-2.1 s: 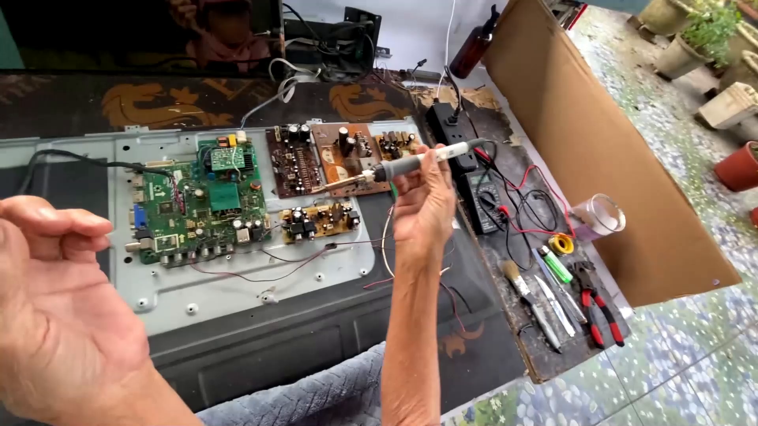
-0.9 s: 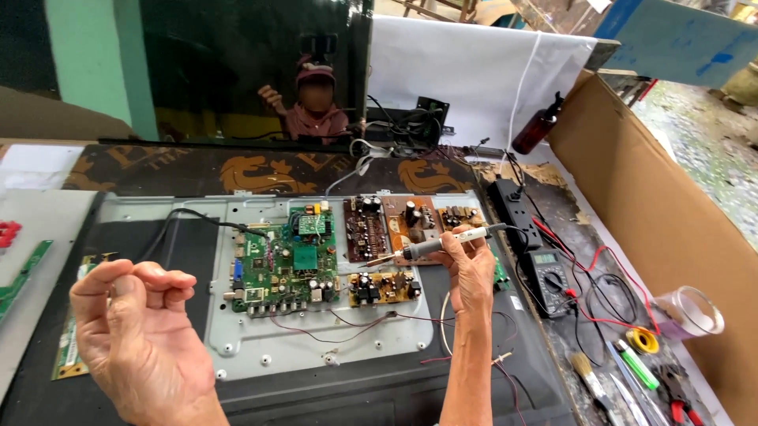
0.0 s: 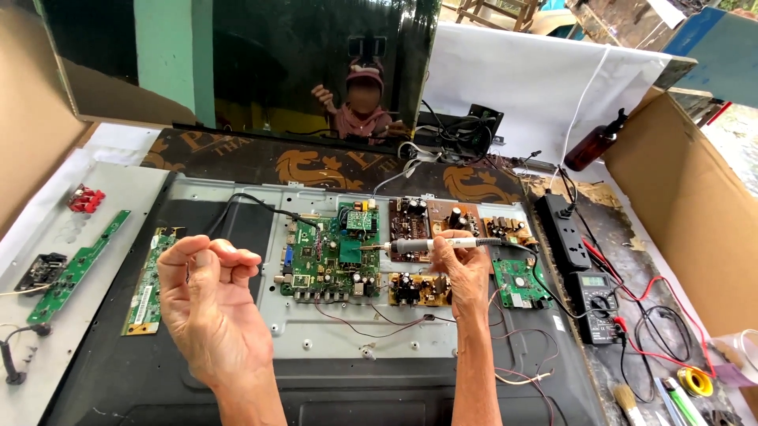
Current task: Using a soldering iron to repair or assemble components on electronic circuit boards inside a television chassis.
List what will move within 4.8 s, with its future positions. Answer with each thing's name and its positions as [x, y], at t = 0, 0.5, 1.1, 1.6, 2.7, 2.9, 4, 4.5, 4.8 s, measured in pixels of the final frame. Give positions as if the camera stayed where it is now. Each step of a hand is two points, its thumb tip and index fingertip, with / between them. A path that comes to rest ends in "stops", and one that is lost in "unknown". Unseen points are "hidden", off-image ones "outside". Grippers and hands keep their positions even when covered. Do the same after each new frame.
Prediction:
left hand: [205, 252]/[206, 246] [206, 250]/[209, 246] [188, 258]/[182, 251] [179, 259]/[172, 255] [176, 262]/[167, 256] [173, 263]/[167, 257] [181, 257]/[174, 252] [359, 243]/[364, 235] [306, 237]/[312, 227]

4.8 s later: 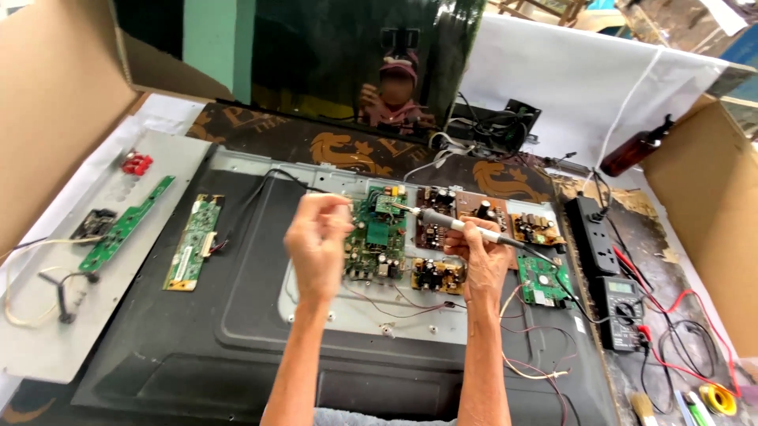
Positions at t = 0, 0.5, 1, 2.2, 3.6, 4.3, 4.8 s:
grey and white soldering iron: [445, 221] [450, 220] [492, 222] [507, 224] [498, 239] [485, 237] [482, 243]
left hand: [342, 210]/[348, 201] [317, 202]/[320, 196] [282, 201]/[284, 197] [289, 204]/[290, 196] [294, 203]/[295, 200] [294, 209]/[297, 204] [314, 229]/[311, 219]
right hand: [467, 223]/[465, 220] [470, 221]/[466, 219] [519, 228]/[510, 225] [529, 231]/[523, 229] [525, 235]/[516, 240] [514, 231]/[505, 237] [508, 230]/[502, 238]

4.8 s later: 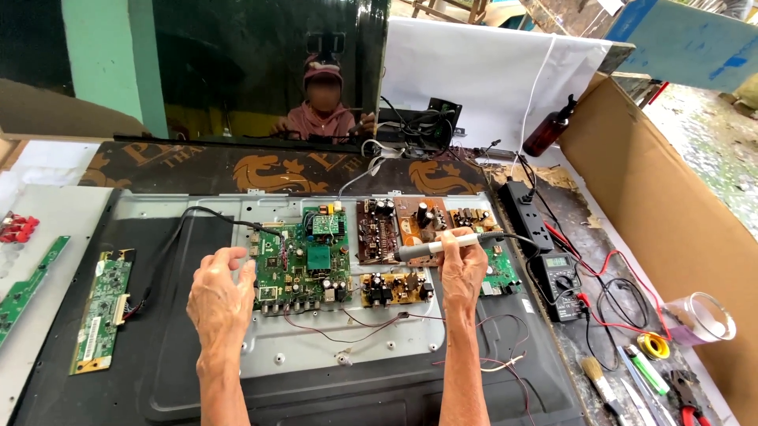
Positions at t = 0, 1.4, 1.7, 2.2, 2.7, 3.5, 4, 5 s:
grey and white soldering iron: [424, 250] [427, 253] [426, 252] [426, 252] [431, 249] [386, 249] [352, 259] [366, 252]
left hand: [248, 267]/[244, 255] [255, 268]/[255, 257] [255, 268]/[254, 258] [255, 268]/[255, 257] [250, 269]/[254, 258] [240, 272]/[248, 260] [239, 273]/[250, 259] [233, 276]/[240, 261]
right hand: [447, 233]/[442, 241] [449, 235]/[442, 244] [447, 235]/[441, 243] [448, 234]/[440, 243] [458, 232]/[449, 240] [409, 233]/[402, 241] [372, 244]/[365, 248] [390, 238]/[384, 242]

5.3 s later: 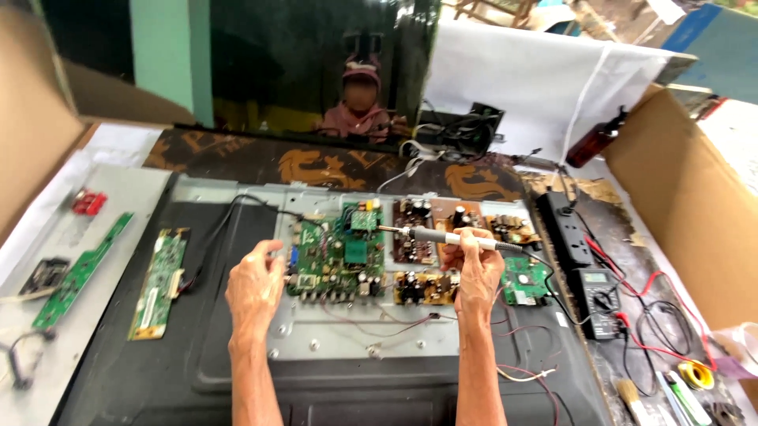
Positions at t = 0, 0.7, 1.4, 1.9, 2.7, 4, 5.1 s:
grey and white soldering iron: [439, 237] [494, 233] [479, 230] [474, 229] [499, 232] [547, 250] [564, 248]
left hand: [278, 262]/[282, 248] [283, 256]/[284, 245] [283, 258]/[284, 247] [284, 258]/[283, 247] [284, 258]/[283, 246] [279, 251]/[275, 245] [231, 224]/[234, 211]
right hand: [465, 233]/[458, 235] [518, 238]/[511, 235] [499, 236]/[490, 230] [492, 235]/[482, 230] [524, 241]/[512, 236] [580, 254]/[562, 251] [590, 260]/[574, 251]

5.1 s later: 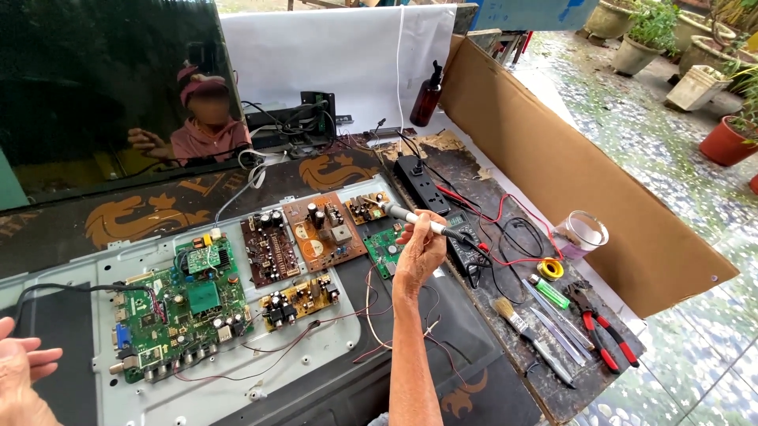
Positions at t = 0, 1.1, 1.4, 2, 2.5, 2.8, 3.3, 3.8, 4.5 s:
grey and white soldering iron: [405, 214] [378, 217] [381, 217] [380, 219] [384, 220] [387, 219] [380, 227] [333, 240] [333, 244]
left hand: [6, 339]/[13, 319] [2, 344]/[8, 325] [3, 342]/[7, 326] [13, 333]/[14, 323] [14, 337]/[15, 322] [15, 339]/[15, 318] [25, 338]/[22, 321] [28, 348]/[30, 327] [102, 359]/[108, 338]
right hand: [428, 217]/[415, 213] [407, 212]/[393, 214] [407, 213]/[395, 213] [404, 215]/[392, 214] [407, 214]/[393, 216] [411, 214]/[397, 216] [407, 215]/[394, 221] [355, 222]/[344, 231] [353, 224]/[343, 233]

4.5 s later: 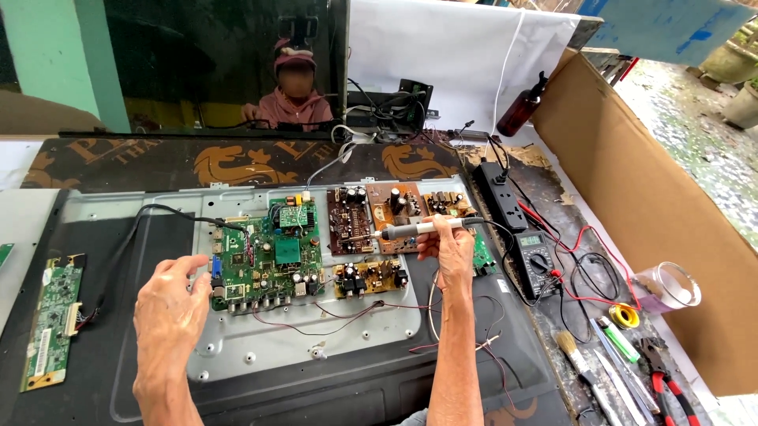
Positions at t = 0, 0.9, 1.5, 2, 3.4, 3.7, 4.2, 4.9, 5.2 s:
grey and white soldering iron: [411, 231] [425, 225] [412, 221] [403, 221] [423, 210] [427, 210] [434, 208] stops
right hand: [436, 216]/[423, 223] [454, 213]/[439, 218] [438, 215]/[425, 216] [429, 216]/[416, 216] [454, 211]/[442, 209] [458, 209]/[447, 207] [467, 209]/[454, 206] stops

